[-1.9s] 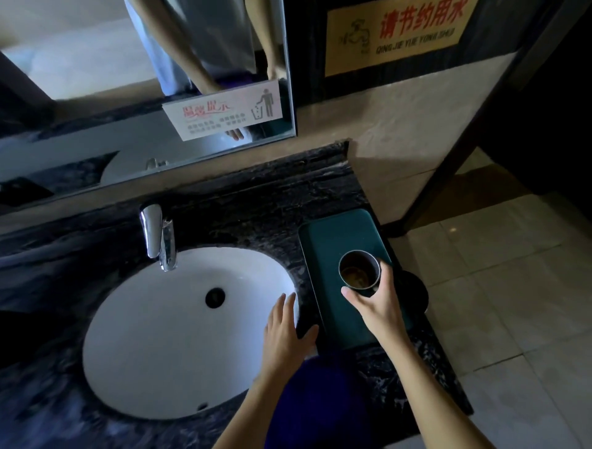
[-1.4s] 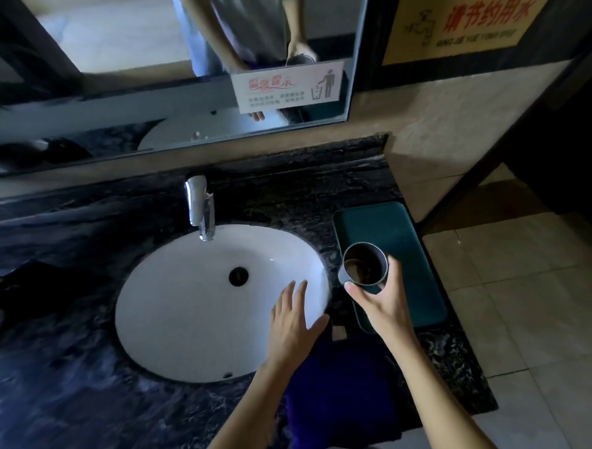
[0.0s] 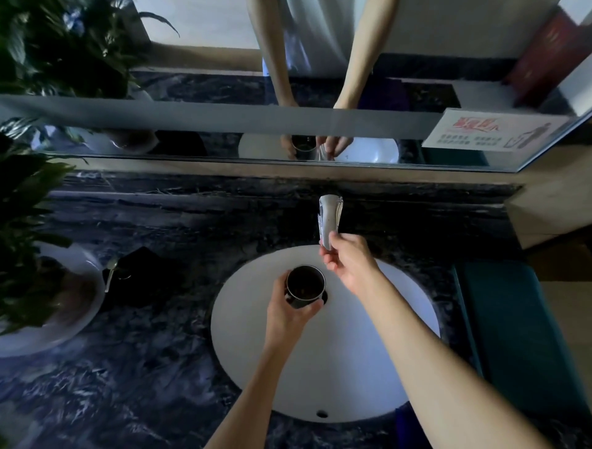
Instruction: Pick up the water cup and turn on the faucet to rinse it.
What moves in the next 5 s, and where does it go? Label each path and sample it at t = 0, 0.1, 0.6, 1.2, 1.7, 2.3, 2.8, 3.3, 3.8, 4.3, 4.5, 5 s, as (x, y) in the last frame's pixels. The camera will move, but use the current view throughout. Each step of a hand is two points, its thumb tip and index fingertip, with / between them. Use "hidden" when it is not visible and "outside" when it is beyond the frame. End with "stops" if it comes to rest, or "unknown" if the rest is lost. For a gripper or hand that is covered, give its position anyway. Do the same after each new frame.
dark green metal cup: (304, 286) (306, 285) (308, 284) (311, 282) (323, 279) (323, 283) (319, 280) (324, 279) (329, 283) (324, 288) stops
left hand: (321, 303)/(300, 274) (320, 303)/(301, 274) (324, 300)/(305, 271) (324, 300)/(307, 271) (334, 295)/(317, 265) (337, 298)/(322, 271) (333, 296)/(317, 269) (337, 294)/(321, 269) (322, 280)/(323, 277) (321, 270)/(328, 281) (313, 267)/(328, 280) (322, 263)/(332, 285)
right hand: (332, 236)/(321, 246) (332, 236)/(322, 246) (333, 228)/(330, 236) (374, 252)/(364, 255) (343, 281)/(334, 276) (339, 281)/(331, 280) (342, 277)/(336, 277) (353, 285)/(347, 284) (337, 278)/(339, 268) (340, 274)/(330, 292) (331, 277)/(334, 283) (339, 273)/(330, 290)

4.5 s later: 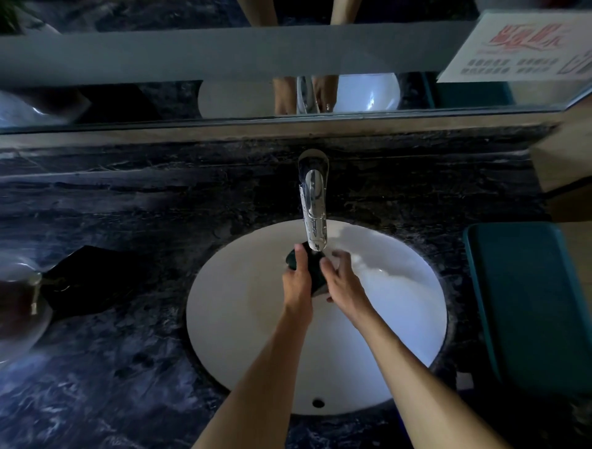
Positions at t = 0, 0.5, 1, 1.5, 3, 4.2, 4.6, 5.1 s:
dark green metal cup: (310, 268) (315, 268) (320, 269) (312, 263) (317, 261) (318, 263) (315, 264) (320, 262)
left hand: (300, 246)/(318, 259) (310, 241)/(324, 262) (325, 248)/(327, 254) (327, 288)/(309, 252) (298, 265)/(301, 258) (319, 274)/(302, 251) (332, 279)/(310, 247) (314, 273)/(308, 255)
right hand: (322, 258)/(325, 261) (331, 252)/(321, 269) (332, 252)/(319, 254) (325, 264)/(314, 253) (325, 264)/(322, 251) (328, 263)/(328, 254) (323, 265)/(325, 254) (331, 255)/(330, 241)

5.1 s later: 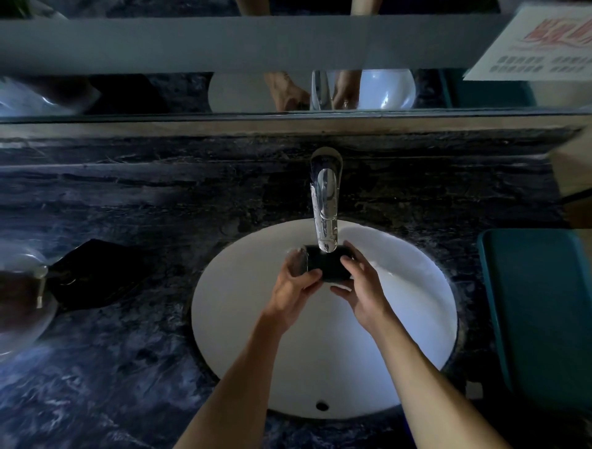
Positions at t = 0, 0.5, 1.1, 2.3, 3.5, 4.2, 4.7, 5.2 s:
dark green metal cup: (328, 263) (325, 262) (316, 266) (317, 262) (319, 258) (325, 261) (318, 279) (311, 302)
left hand: (322, 274)/(316, 255) (306, 245)/(322, 253) (310, 243)/(320, 252) (311, 240)/(327, 257) (339, 276)/(319, 246) (338, 283)/(323, 247) (330, 259)/(323, 265) (298, 274)/(317, 286)
right hand: (340, 256)/(339, 242) (324, 256)/(332, 242) (327, 248)/(324, 258) (322, 249)/(322, 257) (349, 280)/(342, 277) (348, 279)/(341, 275) (354, 285)/(348, 285) (371, 299)/(361, 295)

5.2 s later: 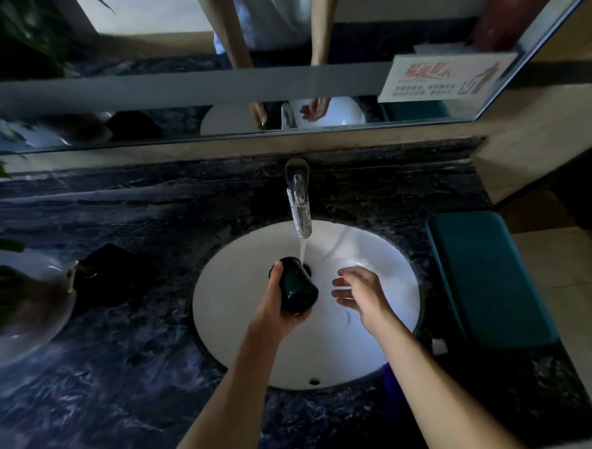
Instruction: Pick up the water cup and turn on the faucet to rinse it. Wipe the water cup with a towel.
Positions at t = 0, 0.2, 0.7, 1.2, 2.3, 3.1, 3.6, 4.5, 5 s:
dark green metal cup: (296, 285) (290, 287) (260, 284) (251, 293) (341, 321) (334, 325) (284, 286) (307, 294) (306, 289)
purple towel: (395, 391) (395, 391) (395, 391) (395, 391) (449, 409) (387, 346) (315, 321) (333, 314) (323, 315)
left hand: (283, 261)/(300, 273) (299, 269)/(288, 270) (282, 296)/(257, 270) (275, 300)/(247, 275) (366, 334)/(339, 300) (343, 294)/(336, 293) (300, 267)/(308, 287) (283, 263)/(319, 274) (297, 257)/(320, 270)
right hand: (345, 277)/(337, 276) (329, 244)/(324, 244) (298, 197)/(295, 212) (300, 212)/(299, 228) (395, 403)/(435, 373) (396, 315)/(388, 301) (299, 293)/(324, 242) (326, 274)/(316, 263) (323, 277)/(326, 260)

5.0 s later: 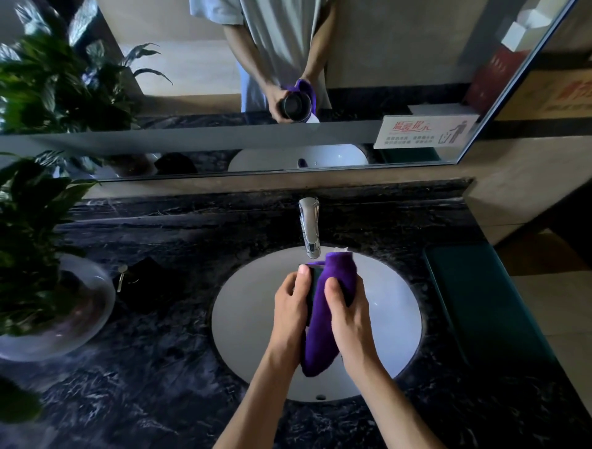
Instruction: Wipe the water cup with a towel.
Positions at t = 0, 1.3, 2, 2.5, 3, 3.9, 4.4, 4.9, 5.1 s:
dark green metal cup: (314, 292) (314, 294) (323, 296) (322, 291) (325, 290) (326, 287) (349, 281) (351, 277) (354, 273)
purple towel: (327, 311) (331, 313) (344, 310) (341, 309) (355, 296) (347, 303) (332, 299) (329, 285) (324, 275)
left hand: (307, 264)/(326, 277) (302, 268)/(325, 293) (300, 265)/(320, 284) (302, 261)/(325, 274) (320, 268)/(328, 274) (317, 266)/(326, 271) (317, 271)/(340, 273) (336, 266)/(350, 272) (326, 258)/(338, 278)
right hand: (328, 280)/(331, 270) (323, 286)/(331, 268) (343, 276)/(334, 266) (340, 276)/(330, 263) (355, 265)/(346, 262) (337, 273)/(350, 246) (358, 273)/(352, 253) (356, 270)/(371, 235) (354, 265)/(357, 246)

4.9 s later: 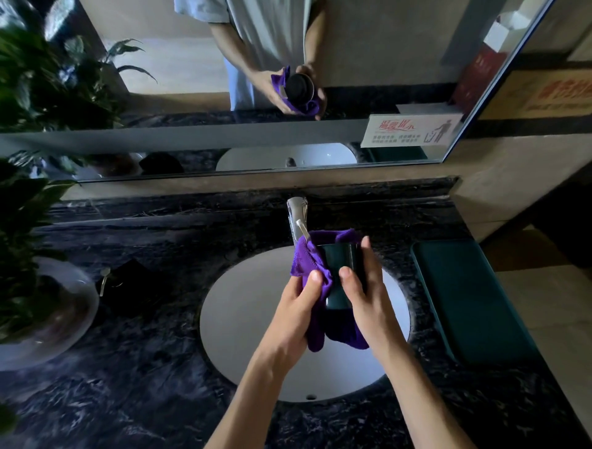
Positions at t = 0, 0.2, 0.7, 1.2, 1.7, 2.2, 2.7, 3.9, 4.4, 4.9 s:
dark green metal cup: (339, 276) (342, 273) (346, 266) (328, 262) (336, 266) (333, 269) (332, 269) (348, 303) (356, 299) (350, 280)
purple towel: (316, 285) (311, 275) (308, 289) (320, 289) (313, 291) (317, 296) (310, 294) (318, 295) (328, 310) (324, 301)
left hand: (323, 265)/(338, 271) (313, 258)/(326, 277) (289, 260)/(322, 260) (336, 275)/(328, 258) (333, 273)/(329, 259) (346, 282)/(337, 265) (330, 275)/(329, 264) (334, 285)/(328, 278) (342, 286)/(318, 308) (332, 271)/(322, 290)
right hand: (343, 270)/(358, 234) (341, 265)/(344, 245) (338, 267)/(350, 240) (335, 269)/(334, 244) (340, 267)/(344, 250) (341, 268)/(337, 266) (335, 275)/(334, 259) (353, 271)/(334, 285) (373, 255)/(343, 275) (359, 266)/(343, 259)

